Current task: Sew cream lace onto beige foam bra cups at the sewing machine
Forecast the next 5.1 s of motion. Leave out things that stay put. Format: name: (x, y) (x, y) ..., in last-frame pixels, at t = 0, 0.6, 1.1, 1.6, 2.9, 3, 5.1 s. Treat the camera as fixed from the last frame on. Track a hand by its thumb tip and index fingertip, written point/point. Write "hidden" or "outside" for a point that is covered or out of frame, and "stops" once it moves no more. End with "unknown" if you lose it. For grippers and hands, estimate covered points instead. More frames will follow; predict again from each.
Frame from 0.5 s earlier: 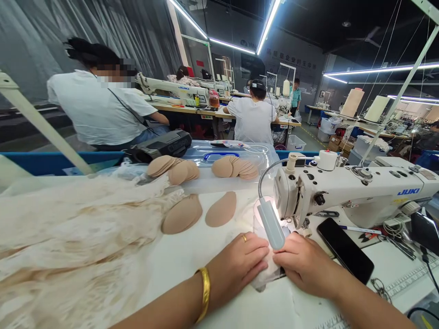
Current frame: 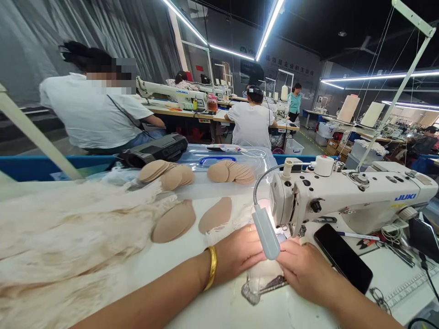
beige foam bra cup with cream lace: (255, 233) (253, 236) (236, 226) outside outside outside (272, 277)
left hand: (266, 253)/(276, 256) (265, 249)/(273, 252) (250, 239)/(257, 248) unknown
right hand: (285, 262)/(277, 271) (287, 260)/(282, 271) (282, 261)/(278, 266) outside/(251, 311) outside/(274, 284) outside/(276, 282) unknown

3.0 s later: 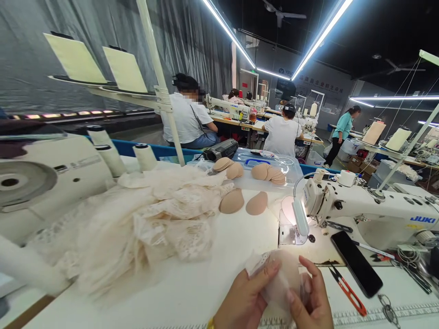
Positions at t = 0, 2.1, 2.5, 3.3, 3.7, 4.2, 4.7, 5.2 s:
beige foam bra cup with cream lace: (280, 279) (295, 253) (292, 258) (292, 251) (292, 251) (292, 252) (291, 248) (296, 250)
left hand: (282, 258)/(285, 253) (292, 257)/(290, 265) unknown

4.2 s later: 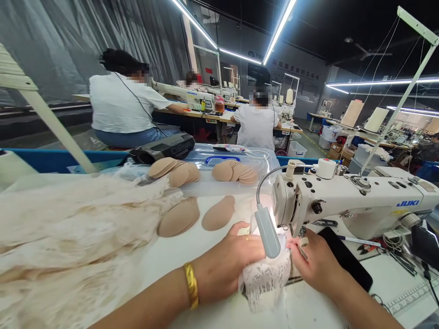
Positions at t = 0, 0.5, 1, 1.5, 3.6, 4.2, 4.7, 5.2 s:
beige foam bra cup with cream lace: (268, 272) (268, 265) (272, 268) (275, 271) (276, 264) (278, 264) (273, 265) (264, 242)
left hand: (253, 269)/(265, 271) (260, 275)/(252, 275) (271, 299)/(271, 272) (255, 271)/(265, 278) unknown
right hand: (296, 246)/(288, 251) (285, 258)/(285, 269) (294, 253)/(281, 259) (288, 257)/(281, 269) (295, 242)/(289, 246) (294, 243)/(289, 247) (288, 264)/(285, 275) (288, 256)/(285, 262)

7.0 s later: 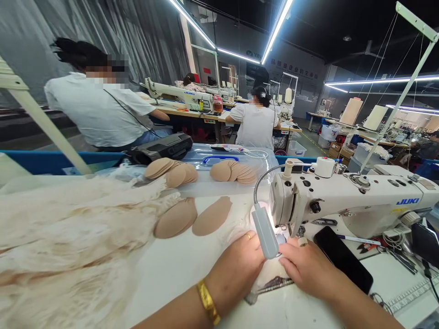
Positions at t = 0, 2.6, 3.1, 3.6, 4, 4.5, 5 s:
orange thread snips: hidden hidden outside (315, 279) (326, 283) stops
left hand: (265, 244)/(274, 255) outside outside/(252, 282) (207, 298)/(214, 274) outside (241, 321)/(218, 328) (223, 310)/outside

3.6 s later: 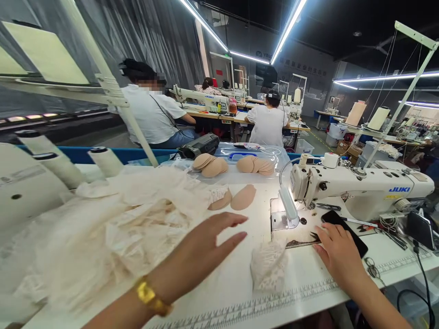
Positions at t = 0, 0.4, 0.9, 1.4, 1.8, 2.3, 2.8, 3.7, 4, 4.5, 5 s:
cream lace piece: (269, 265) (268, 263) (276, 270) (266, 267) (265, 266) (269, 262) (266, 270) (278, 236) (279, 237) stops
beige foam bra cup: (219, 200) (219, 200) (219, 200) (219, 200) (220, 196) (232, 200) (256, 271) (276, 234) (278, 234) (281, 235) (282, 235)
left hand: (250, 238)/(250, 230) (274, 254)/(270, 267) (274, 247)/(258, 255) (264, 240)/(244, 256) (233, 204)/(231, 202) (230, 197)/(229, 198) (269, 254)/(272, 237) (265, 236)/(265, 246) (270, 237)/(271, 247) (275, 237)/(279, 244) (277, 237)/(283, 240)
right hand: (318, 240)/(315, 233) (272, 274)/(274, 237) (286, 242)/(280, 241) (286, 239)/(284, 251) (279, 232)/(283, 243) (282, 229)/(280, 239) (273, 246)/(276, 251) (292, 232)/(283, 241) (293, 238)/(286, 245) stops

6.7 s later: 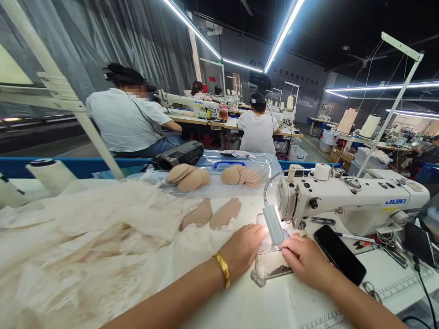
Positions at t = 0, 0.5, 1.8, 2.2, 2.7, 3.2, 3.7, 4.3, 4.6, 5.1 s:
cream lace piece: (266, 239) (235, 318) (255, 301) (241, 287) (259, 299) (263, 292) (264, 290) (272, 273) (269, 271) (276, 267)
beige foam bra cup: (265, 238) (243, 326) (269, 296) (258, 297) (270, 270) (274, 268) (274, 266) (277, 257) stops
right hand: (285, 252)/(278, 255) outside/(261, 286) (281, 306)/(291, 263) (275, 323)/(284, 265) (284, 250)/(285, 263) (295, 250)/(283, 258) (294, 249)/(279, 253) (295, 251)/(284, 260) (286, 266)/(282, 282) (296, 254)/(287, 262)

